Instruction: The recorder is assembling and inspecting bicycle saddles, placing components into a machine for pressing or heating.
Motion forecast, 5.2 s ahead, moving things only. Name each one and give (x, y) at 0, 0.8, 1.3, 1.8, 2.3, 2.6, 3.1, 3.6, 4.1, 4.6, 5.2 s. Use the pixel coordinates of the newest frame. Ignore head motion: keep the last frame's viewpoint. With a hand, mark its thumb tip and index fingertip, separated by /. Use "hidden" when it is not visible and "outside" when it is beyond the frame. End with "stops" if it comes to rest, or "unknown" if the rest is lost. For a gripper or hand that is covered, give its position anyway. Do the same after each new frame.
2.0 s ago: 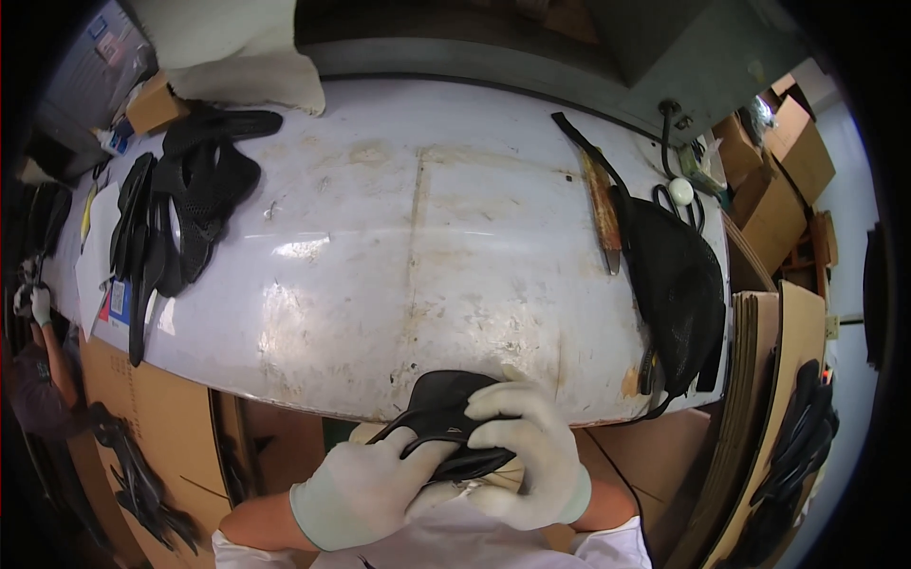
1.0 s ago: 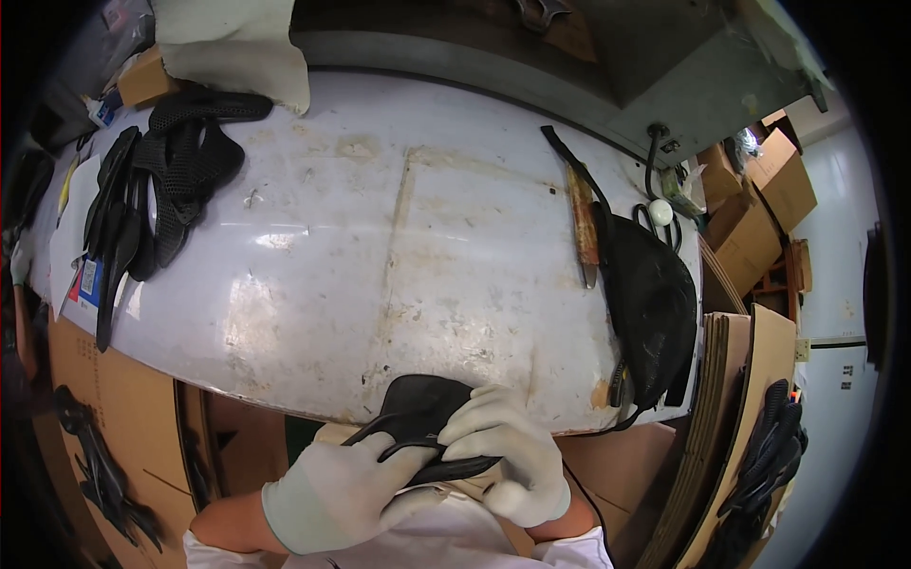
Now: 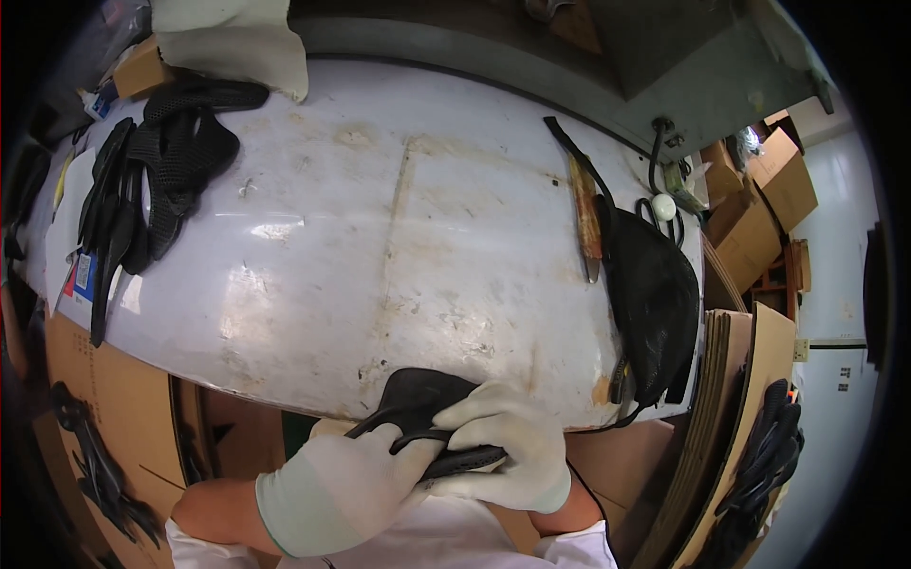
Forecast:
black lattice-padded bicycle saddle: (424, 422) (401, 532) (428, 549) (438, 520) (480, 514) (477, 489) (470, 490) (467, 482) (495, 492) (580, 474) (587, 386)
left hand: (410, 483)/(423, 448) (374, 497)/(388, 456) (418, 478)/(405, 460) (375, 470)/(393, 439) (403, 469)/(399, 404) (407, 461)/(399, 418) (430, 481)/(428, 421) (430, 463)/(412, 443) (421, 504)/(413, 480) (417, 513)/(411, 451) (349, 374)/(362, 297)
right hand: (432, 489)/(456, 444) (462, 480)/(444, 454) (442, 478)/(441, 459) (441, 482)/(446, 461) (438, 422)/(440, 414) (427, 421)/(435, 415) (455, 471)/(457, 424) (459, 446)/(457, 439) (531, 493)/(448, 476) (538, 423)/(446, 391) (473, 384)/(481, 373)

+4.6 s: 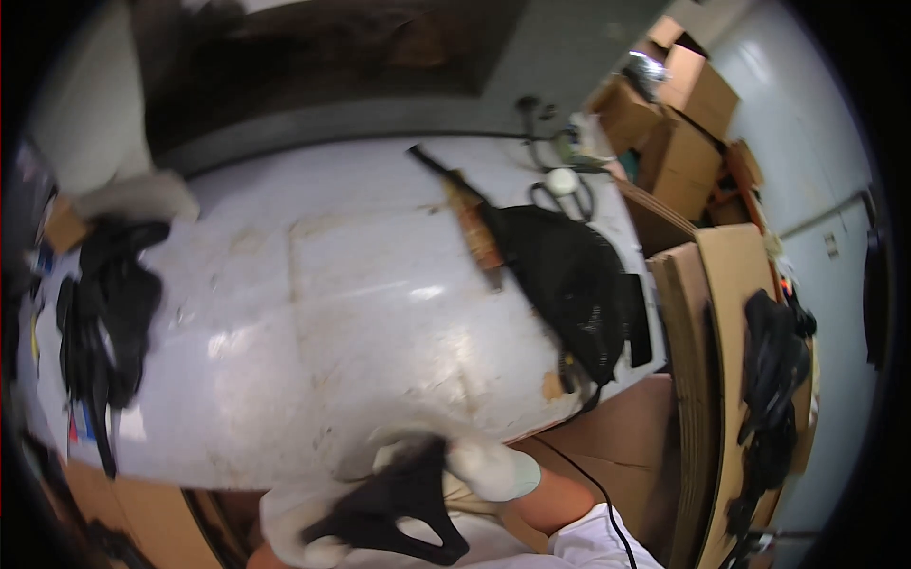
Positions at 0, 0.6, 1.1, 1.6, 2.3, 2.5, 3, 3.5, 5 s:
black lattice-padded bicycle saddle: (399, 506) (433, 418) (675, 316) (784, 411) (792, 396) (795, 391) (801, 375) stops
black honeycomb saddle pad: (97, 391) (97, 391) (97, 391) (97, 391) (97, 391) (111, 401) (367, 308) (419, 302) hidden
black honeycomb saddle pad: (366, 40) (366, 40) (366, 40) (366, 40) (366, 40) (366, 40) (366, 40) (363, 36) (253, 365)
left hand: (377, 546)/(373, 496) (290, 450)/(285, 387) (280, 405)/(278, 334) (284, 406)/(298, 384) (121, 459)/(95, 437) (136, 465)/(112, 444) (287, 352)/(284, 309) (384, 60)/(353, 40) (268, 445)/(225, 429)
right hand: (454, 451)/(391, 438) (412, 426)/(426, 411) (576, 416)/(549, 402) (768, 446)/(763, 443) (583, 356)/(574, 338) (419, 408)/(406, 394) (426, 389)/(409, 379) (523, 344)/(502, 333) (294, 76)/(317, 45)

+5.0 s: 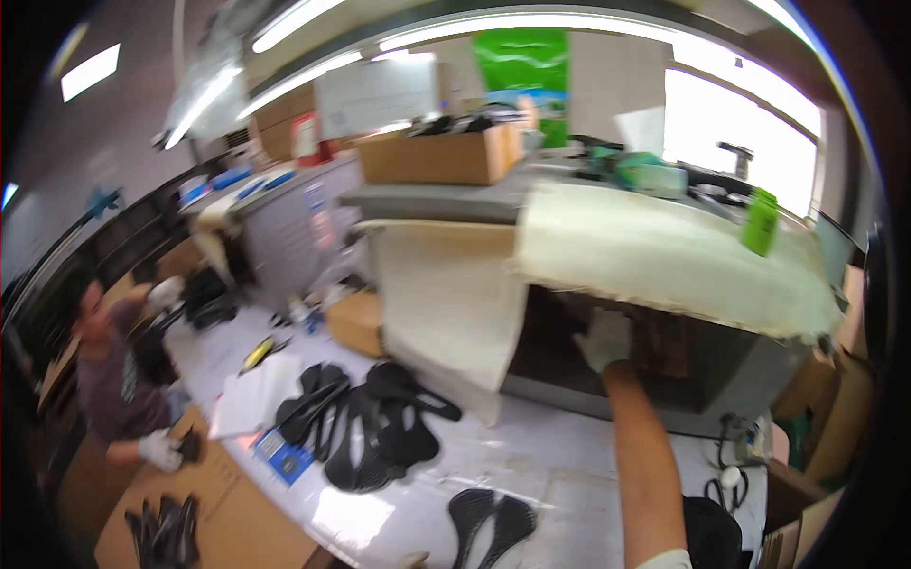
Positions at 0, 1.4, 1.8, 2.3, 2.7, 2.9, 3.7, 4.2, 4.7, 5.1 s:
black honeycomb saddle pad: (488, 526) (488, 526) (488, 526) (488, 526) (488, 526) (488, 526) (478, 546) outside outside outside
black saddle shell with rails: hidden (533, 315) (575, 377) (611, 536) outside outside outside outside outside outside
black saddle shell with rails: hidden hidden (379, 492) (567, 329) (567, 329) (567, 329) (567, 329) (567, 329) (567, 329) hidden
left hand: outside/(425, 552) outside (343, 526)/(347, 508) (518, 372)/(538, 376) (417, 522)/(424, 519) (420, 555)/(438, 546) (468, 545)/(481, 529) outside/(568, 559) outside outside
right hand: (582, 334)/(604, 312) (523, 327)/(517, 333) (602, 424)/(583, 416) (686, 552)/(659, 552) (633, 544)/(623, 555) (591, 559)/(613, 552) outside outside outside outside

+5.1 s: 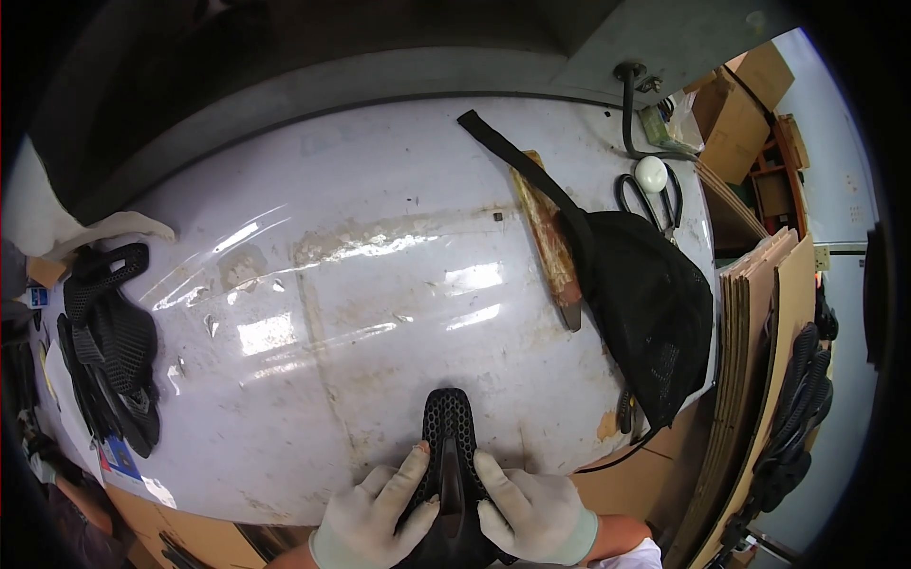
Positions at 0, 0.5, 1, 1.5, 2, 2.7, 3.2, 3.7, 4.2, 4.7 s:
left hand: (435, 504)/(421, 446) (443, 497)/(431, 446) (441, 475)/(436, 412) (431, 463)/(439, 400) (431, 459)/(439, 399) (436, 460)/(444, 404) outside/(429, 524) outside/(440, 539) outside/(443, 533) (423, 541)/(440, 531)
right hand: (486, 508)/(486, 453) (472, 507)/(479, 448) (475, 488)/(474, 437) (519, 566)/(495, 544) (516, 561)/(490, 542) (500, 536)/(482, 512) (508, 538)/(489, 527) stops

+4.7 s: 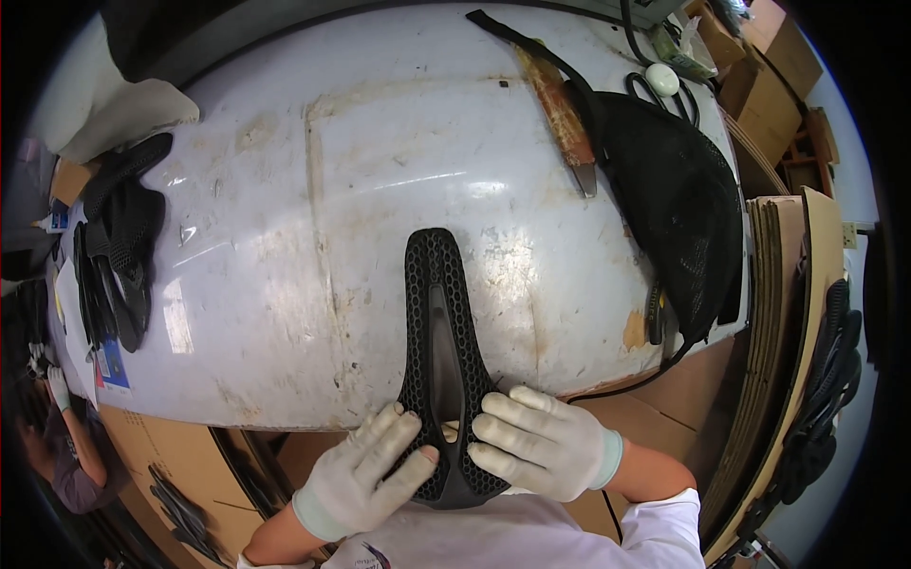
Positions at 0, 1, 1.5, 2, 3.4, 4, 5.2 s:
black honeycomb saddle pad: (446, 384) (436, 391) (435, 420) (435, 484) (398, 516) (363, 502) (379, 493)
black saddle shell with rails: (448, 390) (439, 395) (438, 420) (435, 488) (387, 483) (350, 477) (376, 469)
left hand: (409, 466)/(430, 453) (432, 355)/(392, 273) (431, 418)/(418, 337) (435, 506)/(422, 420) (417, 529)/(405, 489) (385, 497)/(392, 484) (237, 531)/(305, 477)
right hand: (507, 468)/(481, 442) (498, 478)/(473, 446) (503, 517)/(480, 469) (437, 482)/(424, 426) (409, 552)/(441, 512) (408, 536)/(440, 505) (512, 500)/(531, 466)

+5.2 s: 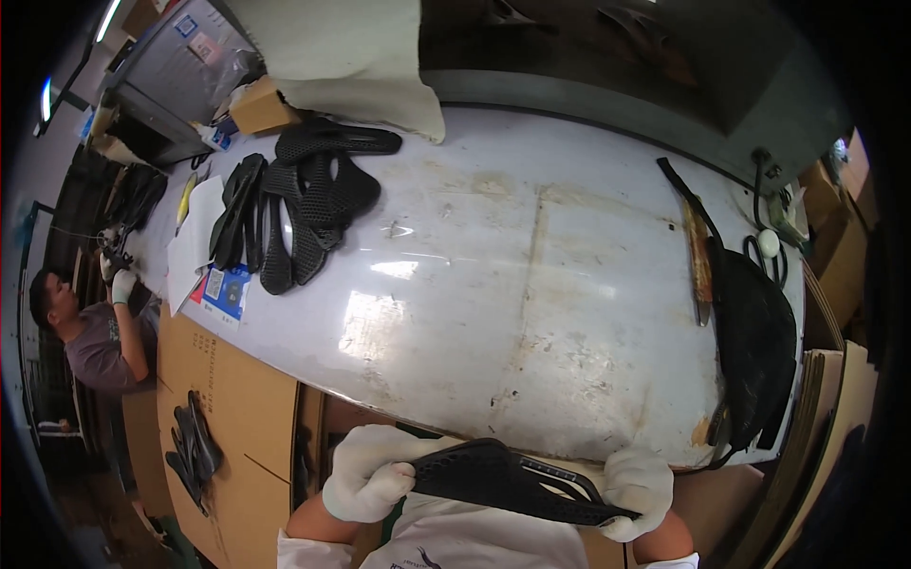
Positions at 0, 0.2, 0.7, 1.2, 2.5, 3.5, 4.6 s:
black honeycomb saddle pad: (505, 488) (503, 498) (508, 508) (507, 491) (495, 487) (493, 481) (491, 468)
black saddle shell with rails: (512, 468) (510, 476) (514, 484) (519, 450) (505, 444) (503, 435) (510, 429)
left hand: (409, 477)/(440, 461) (419, 484)/(452, 462) (426, 484)/(453, 471) (466, 501)/(484, 467) (453, 505)/(464, 480) (473, 488)/(445, 469) (496, 485)/(465, 452)
right hand: (587, 525)/(606, 504) (586, 536)/(608, 507) (580, 550)/(614, 519) (571, 488)/(592, 458) (522, 503)/(582, 486) (515, 490)/(573, 465) (520, 479)/(578, 450)

